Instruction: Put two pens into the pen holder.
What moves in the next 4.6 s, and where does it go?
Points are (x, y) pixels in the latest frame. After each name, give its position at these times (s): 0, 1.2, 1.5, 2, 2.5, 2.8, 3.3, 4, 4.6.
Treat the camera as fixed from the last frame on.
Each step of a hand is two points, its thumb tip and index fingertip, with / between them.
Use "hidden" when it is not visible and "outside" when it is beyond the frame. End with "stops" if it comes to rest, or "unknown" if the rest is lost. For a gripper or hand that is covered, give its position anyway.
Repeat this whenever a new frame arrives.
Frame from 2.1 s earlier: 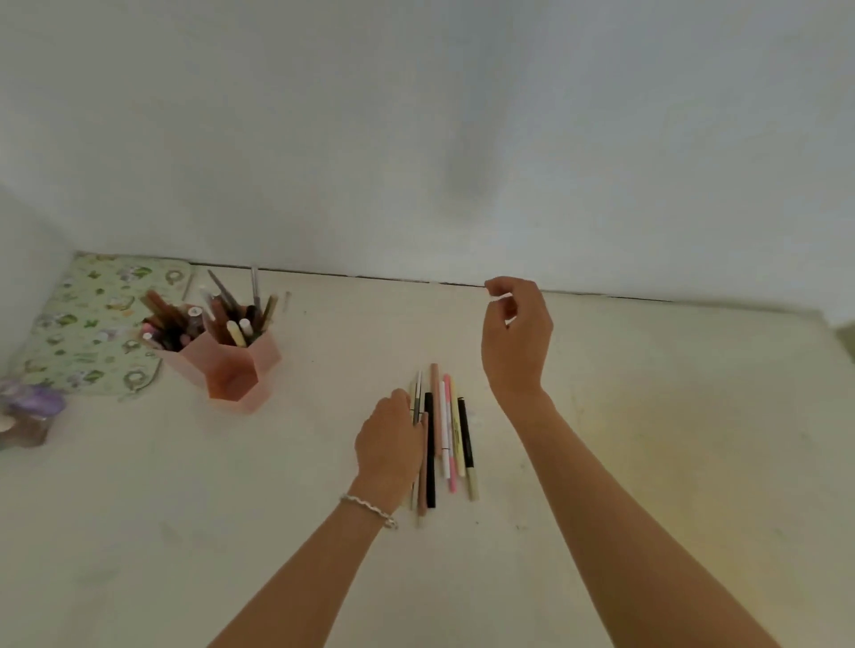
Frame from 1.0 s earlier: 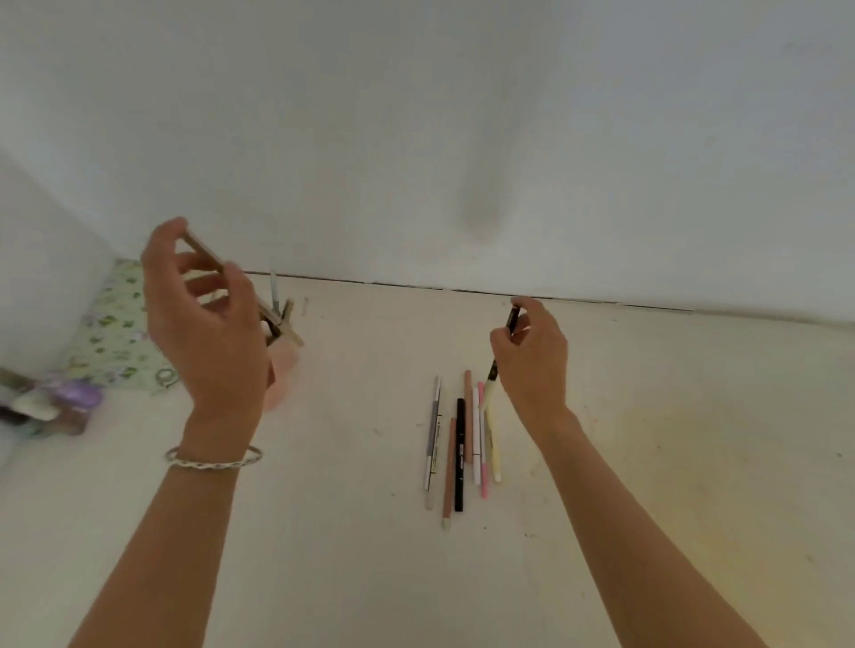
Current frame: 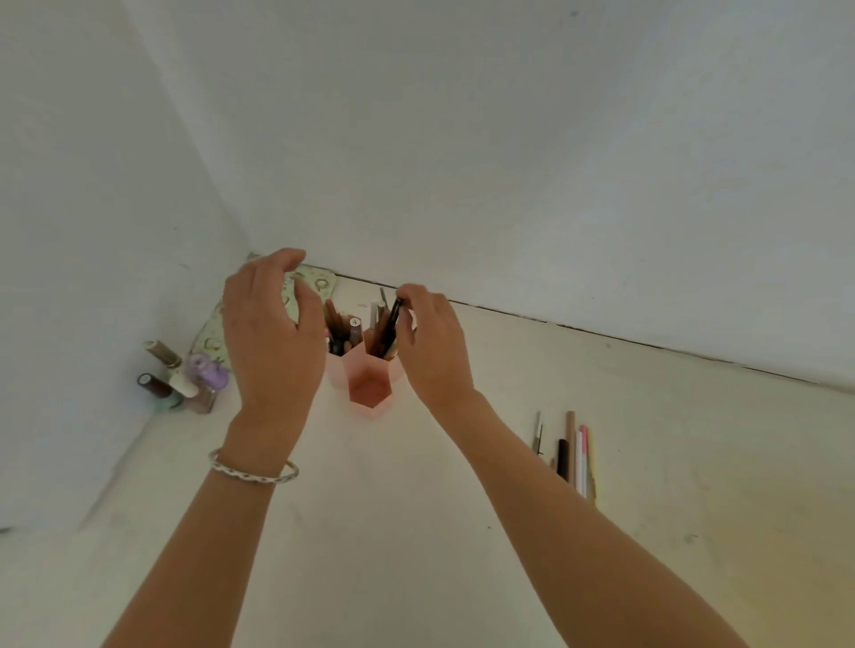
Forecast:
grey and silver pen: (537, 436) (551, 394) (497, 341) hidden hidden hidden hidden hidden hidden
pale yellow pen: (592, 468) (594, 485) (642, 383) (557, 314) (391, 323) (391, 323) hidden hidden hidden
slim cream pen: (543, 485) (543, 485) (543, 485) (543, 485) (543, 485) (543, 485) (568, 408) (384, 245) hidden
pink and silver pen: (586, 461) (586, 461) (586, 461) (586, 461) (586, 461) (586, 461) (586, 461) (652, 361) (431, 258)
left hand: (294, 284)/(294, 254) (546, 392)/(517, 324) (476, 301)/(469, 252) (376, 295)/(367, 290) (312, 296)/(315, 268) (516, 406)/(522, 390) (561, 401)/(548, 344) (357, 234)/(332, 171) (291, 264)/(291, 240)
right hand: (407, 317)/(398, 303) (599, 473)/(594, 438) (625, 395)/(651, 345) (557, 315)/(609, 265) (409, 310)/(406, 291) (600, 299)/(600, 269) (646, 429)/(630, 412) (625, 350)/(663, 297) (433, 259)/(462, 208)

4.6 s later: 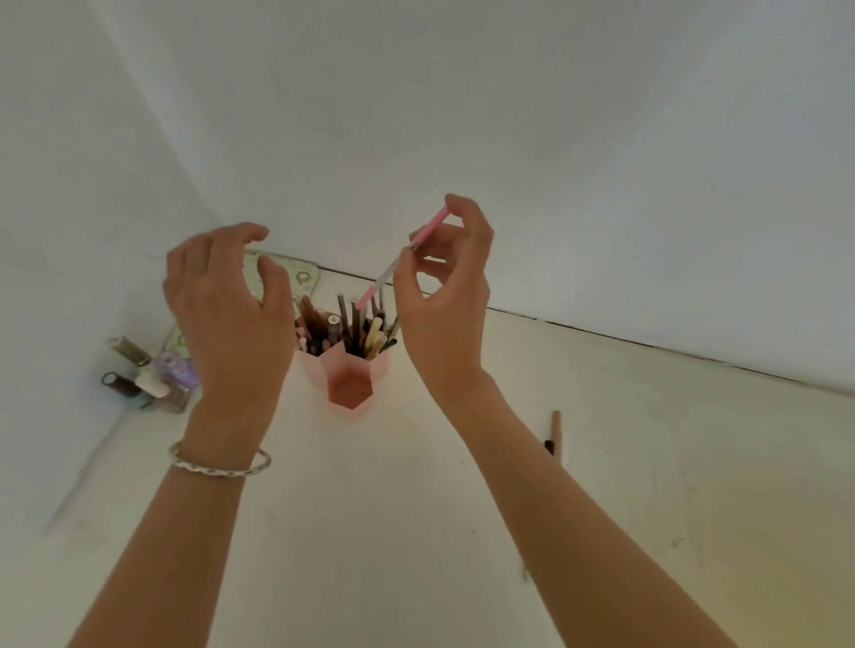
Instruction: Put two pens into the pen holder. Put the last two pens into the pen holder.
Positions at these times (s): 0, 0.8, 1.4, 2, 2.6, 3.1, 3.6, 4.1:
brown pencil with silver tip: (531, 523) (530, 529) (561, 391) (351, 279) hidden hidden hidden hidden
white pen: (566, 490) (566, 490) (619, 503) (607, 359) (436, 267) hidden hidden hidden
long black pen: (549, 446) (549, 446) (549, 446) (549, 446) hidden hidden (553, 494) (553, 328)
left hand: (259, 259)/(260, 233) (537, 453)/(530, 443) (558, 342)/(565, 325) (322, 238)/(317, 212) (225, 225)/(230, 195) (404, 317)/(415, 291) (557, 478)/(548, 452) (539, 309)/(529, 232)
right hand: (413, 255)/(443, 201) (661, 358)/(652, 330) (615, 459)/(613, 461) (620, 337)/(648, 313) (449, 262)/(468, 231) (503, 299)/(504, 268) (683, 413)/(676, 384) (568, 430)/(568, 388)

